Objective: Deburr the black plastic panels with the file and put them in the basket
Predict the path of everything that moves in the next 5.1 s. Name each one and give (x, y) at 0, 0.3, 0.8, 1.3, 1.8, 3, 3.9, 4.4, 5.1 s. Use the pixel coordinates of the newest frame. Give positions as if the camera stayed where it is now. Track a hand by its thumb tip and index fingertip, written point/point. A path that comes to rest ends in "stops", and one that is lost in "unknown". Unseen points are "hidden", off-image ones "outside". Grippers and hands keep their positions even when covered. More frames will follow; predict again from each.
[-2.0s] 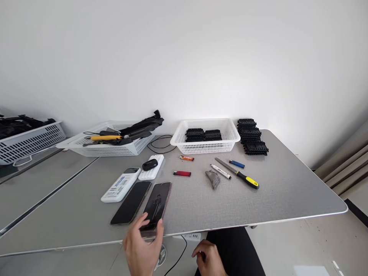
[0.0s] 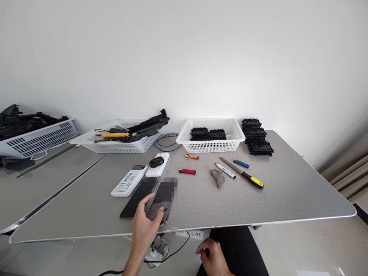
left hand: (160, 206)/(155, 195) (159, 207)/(155, 195) (169, 198)/(161, 182) (171, 195)/(163, 178) (172, 199)/(162, 180) (171, 209)/(157, 192) (169, 212)/(149, 200) (169, 211)/(150, 200) (171, 194)/(159, 186)

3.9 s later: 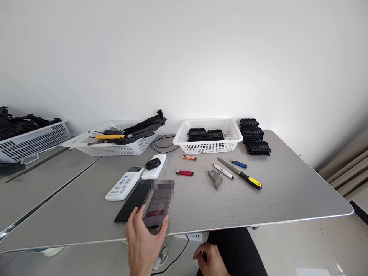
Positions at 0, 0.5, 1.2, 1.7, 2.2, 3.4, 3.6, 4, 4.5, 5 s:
smartphone with reddish edge: (158, 207) (157, 207) (161, 201) (162, 198) (160, 198) (155, 203) stops
black plastic panel: (252, 132) (252, 132) (252, 132) (252, 132) (252, 132) (252, 127) (240, 126) (220, 124) (218, 119) (213, 111)
blue lighter: (239, 164) (239, 164) (239, 164) (239, 164) (239, 164) (239, 164) (239, 164) (239, 164) (239, 164) (254, 111)
left hand: (166, 215)/(145, 204) (165, 214)/(146, 204) (168, 197)/(156, 189) (170, 193)/(156, 183) (168, 192)/(155, 183) (224, 120)/(222, 113) (225, 125)/(226, 123) (206, 128)/(207, 123) (201, 124)/(202, 119) (201, 117)/(198, 113)
right hand: (203, 259)/(192, 262) (203, 260)/(193, 263) (202, 261)/(192, 264) (203, 259)/(193, 262) outside (253, 139)/(246, 135) (241, 137)/(233, 134) (236, 148)/(236, 138) (243, 167)/(240, 164) (244, 113)/(251, 111)

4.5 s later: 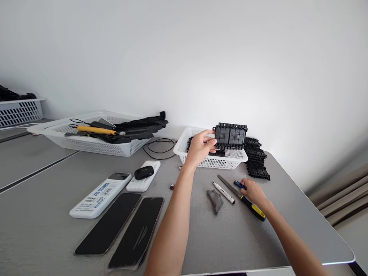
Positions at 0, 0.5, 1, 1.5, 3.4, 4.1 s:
black plastic panel: (231, 136) (229, 127) (239, 133) (238, 133) (233, 139) (238, 141)
blue lighter: (240, 186) (276, 139) (268, 139) (266, 140) (252, 145) (231, 153)
left hand: (217, 141)/(217, 135) (221, 134)/(216, 128) (231, 137)/(226, 131) (231, 136)/(225, 129) (226, 143)/(223, 136) (227, 144)/(228, 139)
right hand: (245, 190)/(241, 186) (266, 138)/(271, 137) (258, 136)/(259, 138) (255, 137)/(254, 137) (255, 135)/(247, 145) (233, 144)/(231, 154)

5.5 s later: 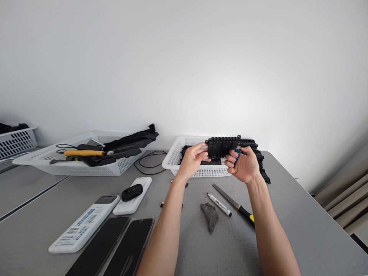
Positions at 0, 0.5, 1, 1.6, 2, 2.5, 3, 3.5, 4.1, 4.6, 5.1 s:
black plastic panel: (223, 146) (225, 147) (228, 147) (226, 142) (228, 149) (220, 150) (226, 149) (227, 149) (224, 148) (224, 147) (210, 143)
blue lighter: (237, 155) (230, 157) (222, 160) (248, 152) (251, 150) (238, 146) (224, 161) (226, 160) (228, 158) (225, 157) (238, 151)
left hand: (211, 152)/(210, 144) (214, 152)/(213, 144) (214, 153)/(218, 146) (217, 148)/(214, 144) (220, 151)/(220, 151) (213, 153)/(214, 148) (214, 156)/(219, 151) (215, 156)/(219, 152) (214, 156)/(217, 150) (214, 154)/(216, 151) (210, 150)/(203, 145)
right hand: (240, 149)/(239, 155) (232, 150)/(232, 158) (224, 147)/(222, 162) (238, 144)/(245, 152) (237, 146)/(245, 153) (232, 144)/(232, 153) (223, 151)/(223, 160) (226, 152)/(224, 159) (230, 150)/(227, 157) (227, 147)/(223, 157) (224, 150)/(232, 152)

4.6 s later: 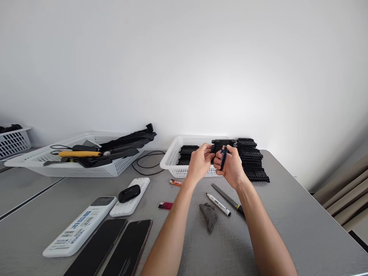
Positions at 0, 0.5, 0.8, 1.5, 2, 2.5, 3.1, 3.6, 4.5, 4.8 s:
black plastic panel: (223, 146) (209, 143) (217, 146) (220, 145) (222, 144) (227, 148) (224, 148) (223, 147) (219, 145) (217, 138)
blue lighter: (224, 157) (237, 150) (242, 150) (244, 146) (220, 161) (218, 163) (226, 159) (238, 155) (228, 160) (239, 149)
left hand: (212, 154)/(215, 151) (208, 149)/(201, 145) (211, 147)/(207, 144) (211, 151)/(208, 148) (212, 151)/(210, 148) (214, 153)/(215, 150) (211, 151)/(211, 149) (210, 150)/(209, 148) (209, 150)/(208, 147) (210, 150)/(204, 145)
right hand: (225, 146)/(222, 157) (223, 149)/(231, 152) (228, 150)/(236, 151) (234, 147)/(241, 149) (217, 150)/(218, 161) (218, 155)/(217, 163) (226, 151)/(226, 158) (240, 148)/(239, 154) (223, 145)/(226, 157) (227, 146)/(233, 149)

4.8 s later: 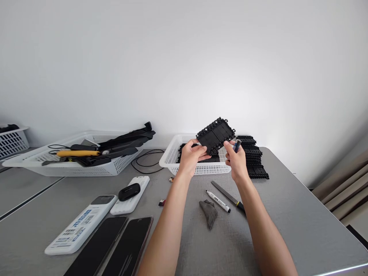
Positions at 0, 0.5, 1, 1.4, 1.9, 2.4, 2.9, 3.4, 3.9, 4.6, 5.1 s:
black plastic panel: (215, 136) (219, 144) (215, 145) (221, 143) (220, 145) (220, 144) (205, 140) (209, 142) (203, 141) (208, 140) (217, 142)
blue lighter: (237, 146) (239, 146) (232, 151) (221, 157) (226, 155) (222, 156) (236, 147) (238, 147) (231, 149) (236, 148) (242, 148)
left hand: (208, 148)/(202, 143) (212, 144)/(211, 141) (210, 148)/(210, 146) (212, 151)/(214, 149) (212, 152)/(212, 149) (213, 152)/(214, 150) (202, 144)/(196, 142) (207, 143)/(201, 138) (210, 142)/(204, 140) (208, 152)/(207, 138) (213, 144)/(213, 140)
right hand: (225, 143)/(231, 147) (228, 143)/(230, 146) (229, 142)/(226, 151) (220, 149)/(219, 157) (227, 147)/(225, 153) (222, 146)/(220, 154) (223, 143)/(227, 149) (224, 145)/(224, 143) (221, 147)/(219, 149) (223, 143)/(224, 145) (227, 142)/(229, 145)

